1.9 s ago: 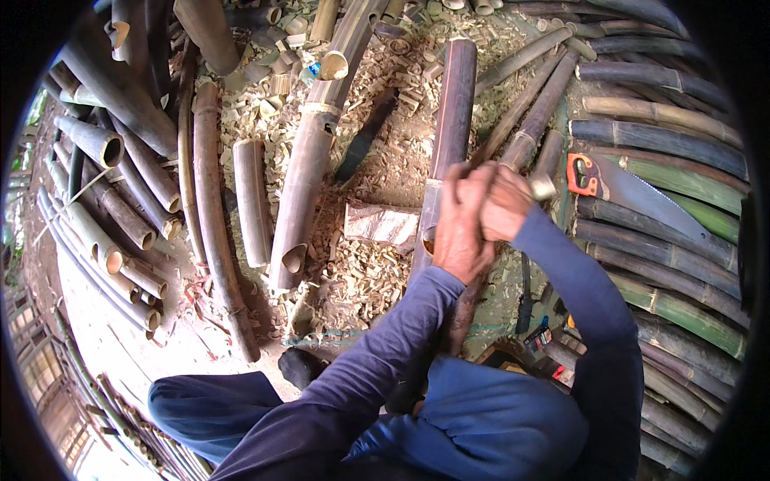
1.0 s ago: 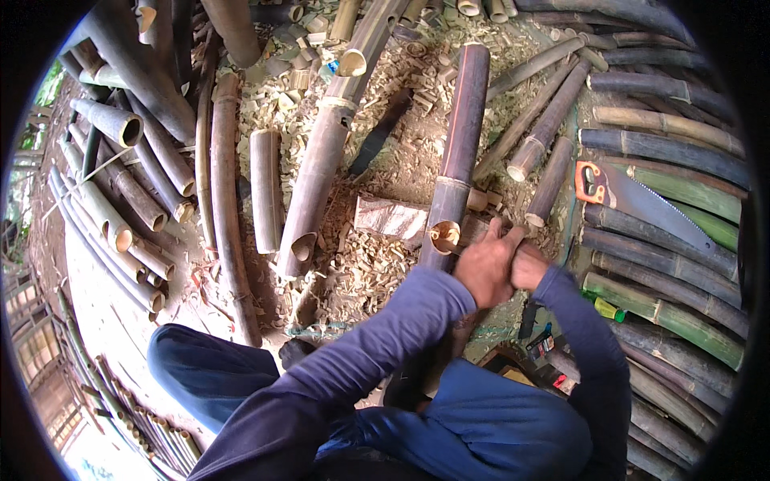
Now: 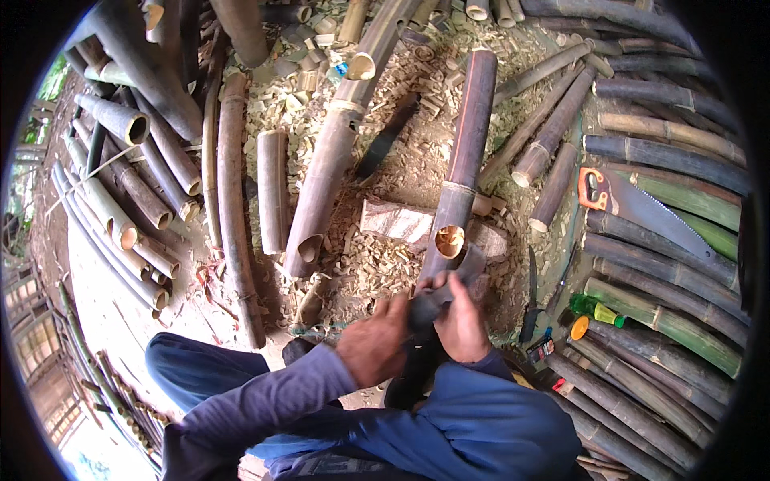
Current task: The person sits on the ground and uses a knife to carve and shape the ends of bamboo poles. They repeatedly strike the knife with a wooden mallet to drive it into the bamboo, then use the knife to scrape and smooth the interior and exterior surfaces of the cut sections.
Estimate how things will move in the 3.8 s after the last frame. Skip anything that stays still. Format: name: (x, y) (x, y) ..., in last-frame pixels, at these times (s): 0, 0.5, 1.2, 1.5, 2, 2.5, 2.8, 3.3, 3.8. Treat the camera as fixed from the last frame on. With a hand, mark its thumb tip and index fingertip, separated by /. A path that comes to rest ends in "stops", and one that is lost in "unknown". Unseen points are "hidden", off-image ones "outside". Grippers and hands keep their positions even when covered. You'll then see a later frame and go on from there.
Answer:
carving knife with black-wrapped handle: (438, 298) (394, 238) (391, 263) hidden hidden hidden (481, 260) (491, 281) (498, 297)
left hand: (399, 349)/(405, 297) (352, 263)/(348, 242) (358, 278)/(355, 270) (413, 244)/(405, 244) (490, 298)/(535, 263) (516, 244)/(500, 182) (512, 273)/(532, 212) (429, 222)/(416, 196) (366, 253)/(354, 237)
right hand: (449, 277)/(433, 277) (418, 238)/(405, 242) (417, 245)/(402, 251) (443, 236)/(426, 236) (478, 274)/(479, 251) (490, 229)/(485, 216) (496, 262)/(490, 236) (476, 294)/(491, 282) (495, 313)/(507, 299)

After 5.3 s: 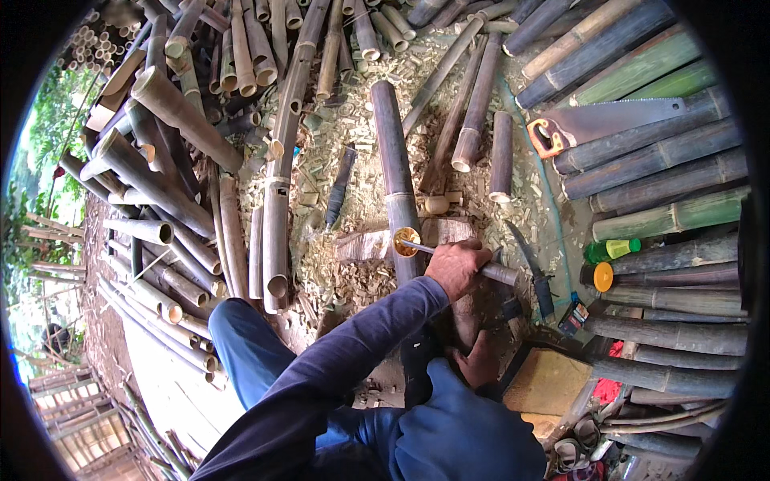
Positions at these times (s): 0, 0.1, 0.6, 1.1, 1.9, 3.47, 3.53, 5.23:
wooden mallet: (467, 319) (469, 317) (588, 297) (482, 272) (503, 190) (339, 207) (341, 204) (474, 312)
long metal chisel: (463, 260) (462, 262) (456, 255) (430, 261) (445, 206) (359, 233) (344, 236) (324, 247)
left hand: (480, 276)/(486, 259) (476, 273)/(479, 260) (471, 264)/(471, 253) (461, 274)/(465, 254) (474, 221)/(472, 222) (384, 212)/(379, 202) (377, 210)/(371, 201) (336, 249)/(317, 237)
right hand: (461, 346)/(484, 333) (457, 346)/(479, 335) (527, 334)/(541, 314) (482, 324)/(505, 303) (511, 245)/(539, 194) (417, 227)/(374, 183) (429, 225)/(396, 178) (501, 244)/(522, 237)

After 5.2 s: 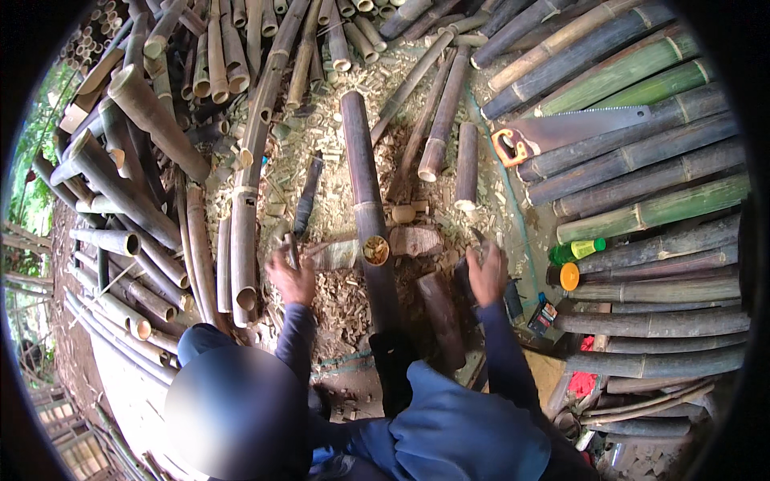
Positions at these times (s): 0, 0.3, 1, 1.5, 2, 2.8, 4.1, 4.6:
carving knife with black-wrapped handle: (466, 284) (466, 284) (466, 284) hidden hidden hidden (435, 281) (436, 255)
short bamboo tube: (467, 166) (477, 168) (347, 242) (340, 230) (333, 248) (291, 288) (315, 312) (342, 318)
left hand: (304, 260)/(285, 248) (391, 274)/(388, 256) (398, 236)/(384, 215) (390, 231)/(365, 195) (394, 259)/(403, 209) (293, 213)/(291, 184) (309, 262)/(290, 252) (445, 275)/(465, 221)
right hand: (467, 251)/(486, 243) (474, 199)/(468, 199) (413, 297)/(400, 272) (386, 281)/(388, 245) (403, 233)/(397, 195) (333, 202)/(344, 164) (433, 288)/(425, 289) (446, 265)/(446, 235)

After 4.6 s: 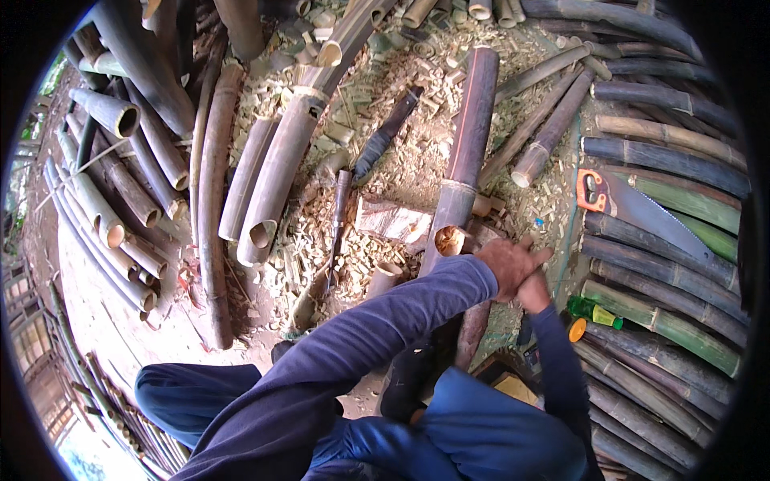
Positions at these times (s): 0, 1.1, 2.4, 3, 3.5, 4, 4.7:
carving knife with black-wrapped handle: (487, 257) hidden (445, 306) (399, 271) (441, 267) (471, 264) hidden
left hand: (501, 294)/(543, 252) (481, 317)/(536, 254) (448, 345)/(422, 326) (391, 297)/(369, 284) (456, 276)/(452, 267) (498, 316)/(542, 285) (514, 272)/(519, 207)
right hand: (494, 275)/(506, 243) (468, 303)/(470, 273) (452, 269)/(441, 281) (425, 245)/(413, 250) (470, 244)/(454, 236) (473, 291)/(479, 266) (495, 256)/(487, 238)

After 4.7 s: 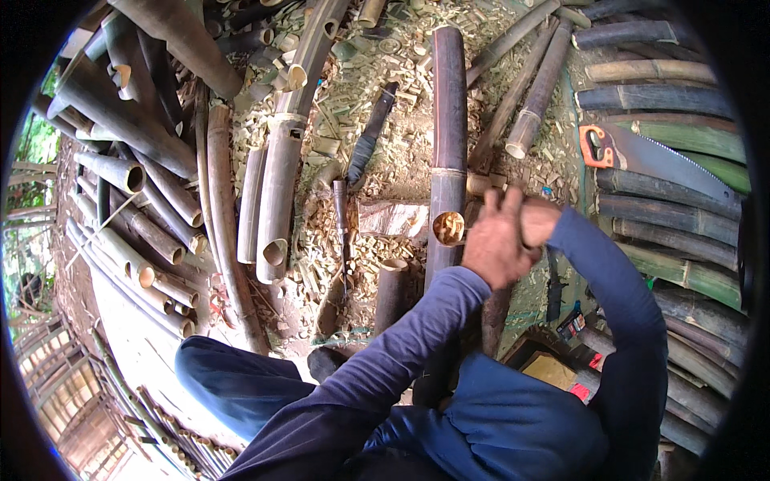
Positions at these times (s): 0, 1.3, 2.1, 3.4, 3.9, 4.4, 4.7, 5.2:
carving knife with black-wrapped handle: hidden (561, 204) hidden (564, 223) stops
wooden mallet: (494, 319) (494, 319) (566, 289) (484, 322) (481, 324) (478, 326) (478, 326) (506, 302)
long metal chisel: (343, 226) (343, 226) (343, 226) (343, 226) (343, 226) (338, 223) (342, 207) (335, 229)
short bamboo tube: (390, 296) (397, 290) (511, 250) (483, 252) (536, 369) (585, 164) (570, 134) (570, 134)
left hand: (522, 250)/(514, 182) (398, 289)/(397, 258) (482, 267)/(523, 228) (489, 282)/(493, 241) (536, 351)/(542, 300) (337, 202)/(318, 190) (353, 208)/(334, 201) (348, 200)/(334, 178)
right hand: (503, 236)/(493, 219) (553, 222)/(568, 211) (533, 336)/(565, 297) (462, 352)/(503, 332) (471, 324)/(537, 269) (575, 195)/(600, 182) (504, 306)/(523, 291) (497, 338)/(522, 325)

